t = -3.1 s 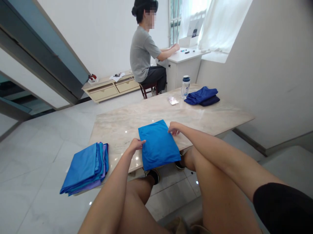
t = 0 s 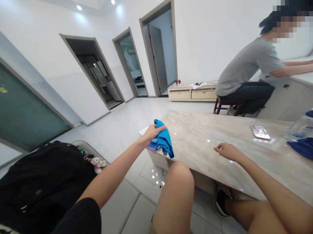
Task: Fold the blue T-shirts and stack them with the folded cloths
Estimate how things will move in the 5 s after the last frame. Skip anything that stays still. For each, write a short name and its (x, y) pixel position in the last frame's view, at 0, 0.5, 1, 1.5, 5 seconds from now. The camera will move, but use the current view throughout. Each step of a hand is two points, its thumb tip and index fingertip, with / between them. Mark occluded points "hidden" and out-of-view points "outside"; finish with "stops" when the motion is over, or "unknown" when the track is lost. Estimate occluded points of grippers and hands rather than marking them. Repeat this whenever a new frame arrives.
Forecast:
folded blue T-shirt: (163, 137) (147, 121) (154, 134) stops
left hand: (167, 127)/(163, 129) (141, 114)/(140, 116) (148, 135)/(145, 132) (166, 147)/(167, 146) (152, 77)/(155, 80)
right hand: (215, 148)/(216, 152) (219, 149)/(222, 154) (224, 152)/(226, 156) (207, 148)/(206, 149) outside

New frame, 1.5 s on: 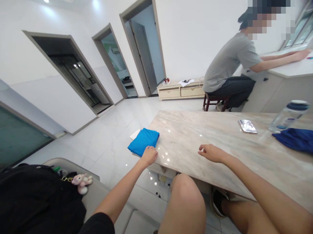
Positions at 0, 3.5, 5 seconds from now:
blue T-shirt with white logos: hidden (183, 146) (224, 133)
left hand: (157, 153)/(159, 152) (127, 79)/(132, 83) (225, 163)/(217, 165)
right hand: (200, 151)/(200, 151) outside/(310, 64) (194, 72)/(194, 63)

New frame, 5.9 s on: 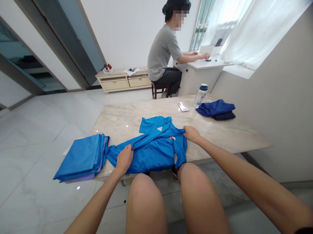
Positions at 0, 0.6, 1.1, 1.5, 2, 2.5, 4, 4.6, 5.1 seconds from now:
blue T-shirt with white logos: (154, 148) (159, 148) (158, 147) (156, 145) (156, 141) (161, 145) (161, 142) (162, 151) (161, 149)
left hand: (132, 151)/(133, 151) (152, 146)/(151, 139) (147, 129)/(143, 124) (146, 124)/(141, 119) (135, 143)/(130, 137) (140, 152)/(138, 157) (142, 149)/(138, 141) (137, 153)/(136, 155) (146, 138)/(144, 131)
right hand: (183, 134)/(184, 131) (170, 139)/(176, 133) (159, 123)/(158, 118) (156, 116)/(155, 113) (179, 153)/(173, 146) (185, 144)/(183, 143) (177, 142)/(178, 133) (183, 141)/(184, 143) (171, 130)/(172, 124)

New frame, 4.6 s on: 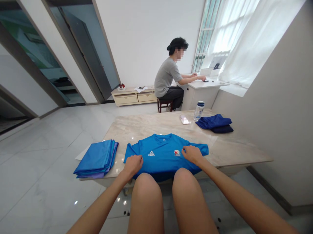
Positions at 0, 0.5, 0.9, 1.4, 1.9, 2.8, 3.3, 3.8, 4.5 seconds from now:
left hand: (142, 158)/(141, 160) (150, 146)/(149, 140) (134, 152)/(130, 147) (129, 164)/(123, 160) (132, 159)/(128, 152) (128, 165)/(126, 158) (122, 171)/(121, 174) (140, 167)/(140, 165) (140, 143)/(140, 145)
right hand: (182, 150)/(184, 152) (172, 141)/(174, 135) (190, 145)/(191, 140) (199, 154)/(202, 157) (209, 154)/(207, 154) (172, 150)/(173, 143) (175, 155)/(176, 148) (174, 155)/(175, 147) (181, 139)/(181, 140)

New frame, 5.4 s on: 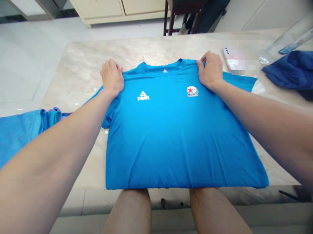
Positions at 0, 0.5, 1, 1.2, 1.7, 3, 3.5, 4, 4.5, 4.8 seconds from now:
blue T-shirt with white logos: (174, 127) (171, 132) (169, 136) (168, 139) (171, 150) (162, 140) (162, 140) (160, 133) (165, 138) (169, 143)
left hand: (121, 66)/(119, 66) (112, 178)/(113, 173) (118, 188)/(118, 186) (116, 206)/(115, 199) (103, 185)/(106, 177) (112, 150)/(114, 153) (111, 149)/(111, 155) (85, 125)/(81, 128) unknown
right hand: (198, 59)/(202, 61) (281, 177)/(267, 168) (245, 185)/(244, 192) (232, 200)/(231, 204) (287, 159)/(268, 153) (233, 97)/(221, 96) (263, 130)/(265, 119) (262, 132)/(262, 121) (263, 132)/(265, 120) (264, 131)/(265, 120)

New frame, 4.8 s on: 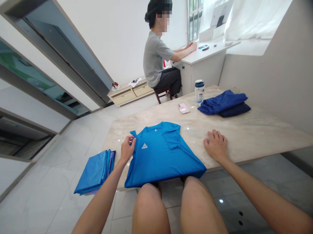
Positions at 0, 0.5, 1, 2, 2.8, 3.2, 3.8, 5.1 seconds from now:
blue T-shirt with white logos: (159, 156) (163, 155) (165, 156) (153, 155) (158, 149) (159, 153) (158, 152) (156, 154)
left hand: (133, 139)/(132, 138) (138, 141)/(136, 138) (147, 138)/(145, 136) (123, 139)/(123, 139) (133, 140)/(134, 139) (134, 166)/(138, 166) (145, 168)/(146, 166) (191, 154)/(185, 151)
right hand: (207, 138)/(208, 132) (205, 133)/(204, 131) (174, 130)/(175, 124) (170, 124)/(171, 122) (176, 125)/(173, 126) (187, 150)/(183, 152) (177, 160)/(174, 155) (189, 140)/(191, 143)

